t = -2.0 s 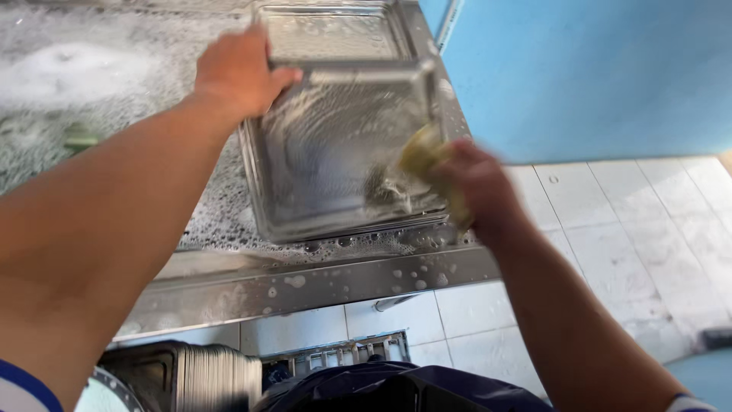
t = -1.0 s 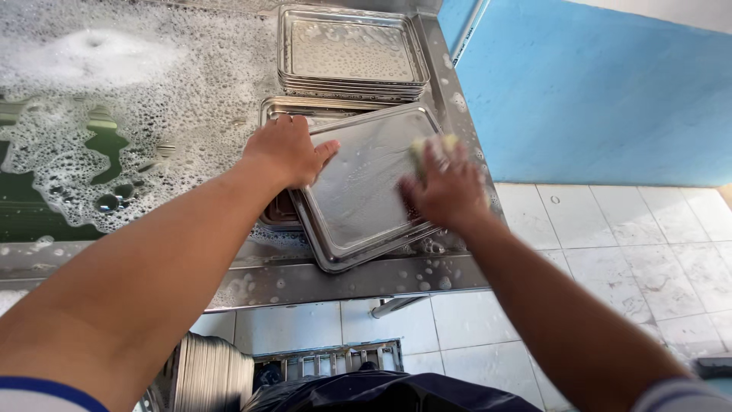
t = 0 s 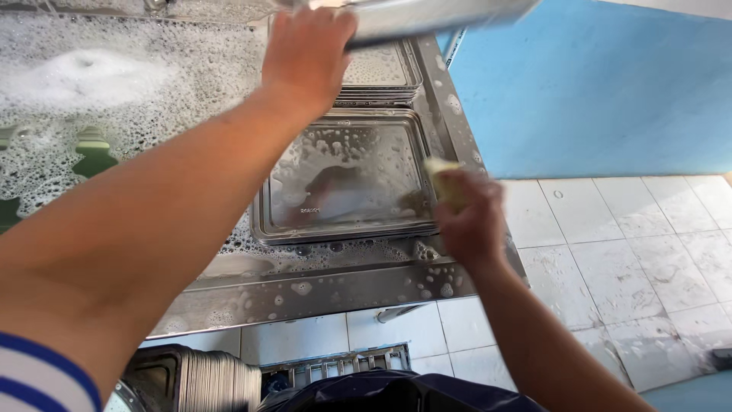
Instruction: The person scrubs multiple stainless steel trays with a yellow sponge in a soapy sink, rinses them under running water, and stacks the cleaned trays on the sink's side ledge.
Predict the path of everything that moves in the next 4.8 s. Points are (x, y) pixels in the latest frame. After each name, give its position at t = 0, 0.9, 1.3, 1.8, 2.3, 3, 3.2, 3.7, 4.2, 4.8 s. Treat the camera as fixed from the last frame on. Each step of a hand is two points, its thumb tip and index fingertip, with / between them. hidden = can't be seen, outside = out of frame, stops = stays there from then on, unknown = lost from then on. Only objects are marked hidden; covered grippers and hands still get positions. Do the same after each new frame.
yellow sponge: (446, 180) (405, 161) (317, 196) (427, 119) (426, 109) (393, 149) (372, 147) (365, 130) (405, 151) (471, 178)
stainless steel tray: (417, 14) (331, 42) stops
stainless steel tray: (343, 173) (344, 173) (354, 168) (349, 165) (346, 147) (341, 165) (336, 166) (334, 176) (345, 199) (355, 139)
left hand: (344, 59)/(340, 31) (304, 119)/(286, 96) (290, 127)/(267, 110) (297, 141)/(247, 137) (251, 76)/(277, 112) (298, 128)/(268, 106) (296, 122)/(263, 104) (294, 109)/(274, 120) (335, 135)/(279, 148) (310, 179)/(322, 177)
right hand: (449, 200)/(443, 176) (365, 182)/(384, 140) (337, 225)/(318, 201) (424, 129)/(445, 117) (435, 117)/(425, 96) (404, 135)/(403, 102) (376, 143)/(374, 125) (345, 150)/(363, 111) (403, 162)/(412, 122) (470, 135)/(446, 140)

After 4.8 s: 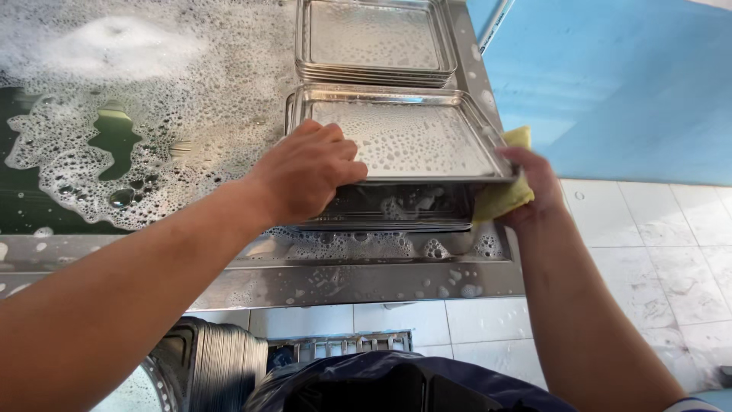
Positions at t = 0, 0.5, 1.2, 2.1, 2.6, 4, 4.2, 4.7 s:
yellow sponge: (506, 183) (503, 136) (470, 67) (370, 150) (373, 156) (382, 143) (385, 133) (390, 134)
stainless steel tray: (395, 135) (399, 79) (392, 6) (385, 23) stops
left hand: (342, 172)/(354, 171) (310, 121)/(310, 115) (319, 53)/(305, 27) (327, 116)/(325, 95) (320, 127)/(317, 99) (308, 130)/(293, 104) (312, 138)/(294, 110) (315, 142)/(291, 114)
right hand: (511, 139)/(483, 141) (496, 116)/(492, 110) (460, 59)/(472, 45) (365, 172)/(375, 143) (369, 178)/(382, 148) (378, 161)/(389, 133) (382, 155)/(393, 127) (385, 155)/(396, 126)

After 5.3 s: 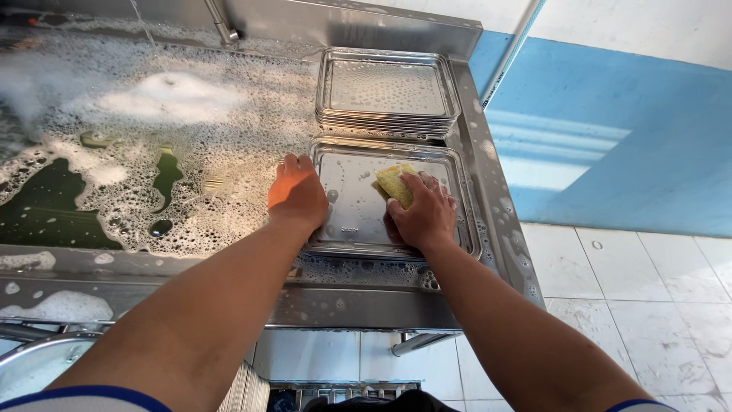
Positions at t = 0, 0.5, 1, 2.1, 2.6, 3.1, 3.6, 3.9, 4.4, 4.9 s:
yellow sponge: (397, 184) (398, 183) (400, 182) (413, 197) (333, 217) (488, 196) (502, 173) (519, 149) (367, 212) (371, 188)
stainless steel tray: (389, 199) (389, 199) (389, 199) (383, 197) (386, 194) (393, 200) (399, 146) (419, 142) (407, 222) (411, 229)
left hand: (324, 195)/(304, 167) (319, 190)/(301, 170) (318, 189)/(304, 165) (317, 190)/(304, 170) (313, 169)/(299, 160) (327, 164)/(318, 170) (315, 74)/(323, 77) (317, 120)/(333, 115) (371, 160)/(353, 160) (370, 141)/(345, 178)
right hand: (391, 202)/(403, 175) (393, 201)/(405, 174) (395, 201)/(407, 174) (404, 217)/(415, 185) (350, 243)/(345, 207) (489, 186)/(484, 186) (514, 160)/(500, 157) (545, 149)/(510, 133) (363, 243)/(372, 200) (379, 217)/(382, 184)

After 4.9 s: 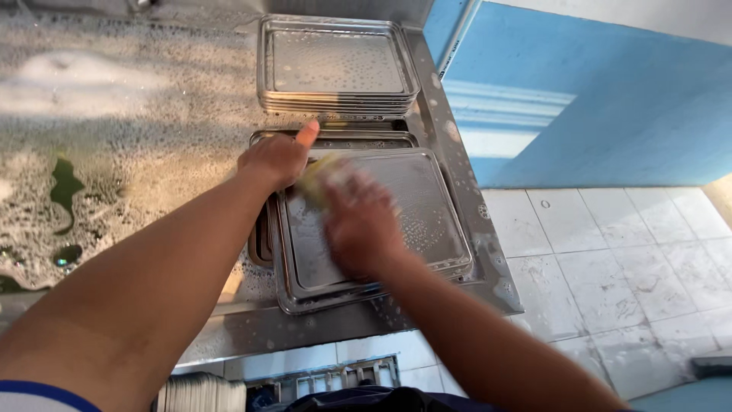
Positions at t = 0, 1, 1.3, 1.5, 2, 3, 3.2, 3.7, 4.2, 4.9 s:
yellow sponge: (326, 183) (359, 206) (379, 166) (287, 220) (278, 224) (490, 161) (388, 193) (388, 156) (433, 184) (381, 209)
stainless steel tray: (372, 224) (341, 58) stops
stainless steel tray: (337, 140) (337, 140) (350, 209) (354, 207) (357, 197) (383, 185) (351, 211) (355, 209) (377, 244) (361, 80)
left hand: (320, 131)/(297, 173) (319, 141)/(301, 92) (306, 152)/(292, 136) (301, 149)/(290, 139) (302, 143)/(287, 135) (327, 223)/(353, 199) (356, 241)/(352, 193) (327, 152)/(299, 145) (357, 170)/(316, 185) (319, 109)/(332, 100)
right hand: (337, 214)/(337, 178) (361, 237)/(371, 202) (348, 190)/(368, 155) (302, 257)/(305, 218) (300, 259)/(287, 215) (490, 162)/(489, 138) (386, 229)/(384, 199) (355, 183)/(375, 148) (423, 213)/(426, 176) (384, 242)/(382, 209)

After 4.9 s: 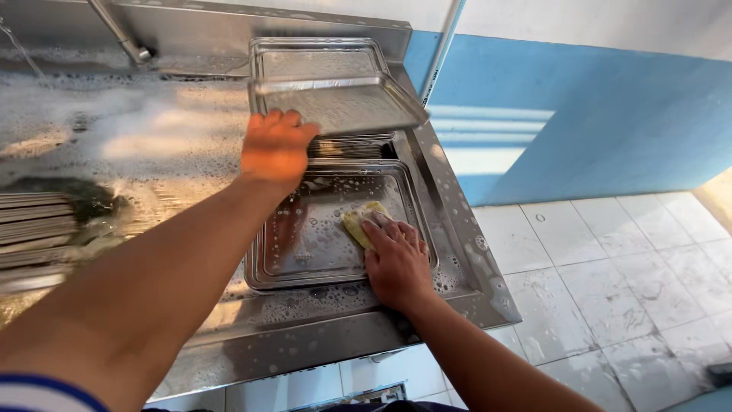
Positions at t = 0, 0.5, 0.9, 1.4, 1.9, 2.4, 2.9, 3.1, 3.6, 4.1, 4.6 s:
yellow sponge: (365, 224) (363, 225) (362, 220) (360, 217) (356, 217) (360, 211) (355, 211) (357, 211) (275, 234) (264, 230) (461, 190)
stainless steel tray: (337, 105) (322, 91) (318, 69) (317, 82) (314, 81) (313, 89) stops
stainless steel tray: (339, 224) (339, 224) (339, 224) (339, 224) (339, 224) (339, 224) (339, 224) (339, 224) (329, 214) (330, 216) (386, 165)
left hand: (302, 133)/(314, 125) (320, 150)/(317, 109) (338, 139)/(324, 91) (341, 146)/(319, 113) (257, 141)/(269, 118) (340, 140)/(336, 116) (334, 132)/(340, 108) (283, 150)/(279, 136) (280, 164)/(271, 160) (290, 156)/(271, 153) (305, 190)/(308, 190)
right hand: (369, 255)/(366, 224) (366, 254)/(364, 221) (365, 251)/(362, 218) (363, 246)/(359, 214) (359, 248)/(357, 214) (361, 241)/(359, 208) (357, 241)/(357, 207) (362, 239)/(364, 206) (287, 261)/(283, 225) (275, 264)/(268, 233) (473, 181)/(464, 176)

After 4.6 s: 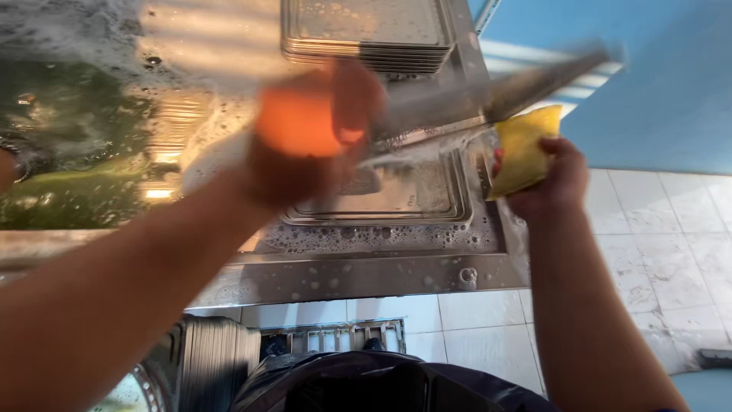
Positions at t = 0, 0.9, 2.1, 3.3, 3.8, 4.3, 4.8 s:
yellow sponge: (524, 150) (413, 102) (337, 133) (474, 178) (444, 185) (524, 141) (452, 119)
stainless steel tray: (457, 105) (394, 175) outside outside stops
stainless steel tray: (380, 187) (380, 187) (380, 187) (361, 178) (351, 184) (386, 161) (376, 170)
left hand: (366, 119)/(371, 119) (340, 77)/(325, 121) (327, 53)/(316, 46) (343, 134)/(313, 117) (292, 106)/(285, 98) (368, 206)/(384, 192) (336, 117)/(311, 121)
right hand: (542, 142)/(530, 135) (370, 137)/(391, 101) (312, 176)/(328, 124) (493, 168)/(484, 153) (455, 183)/(457, 167) (505, 147)/(514, 128) (410, 129)/(435, 94)

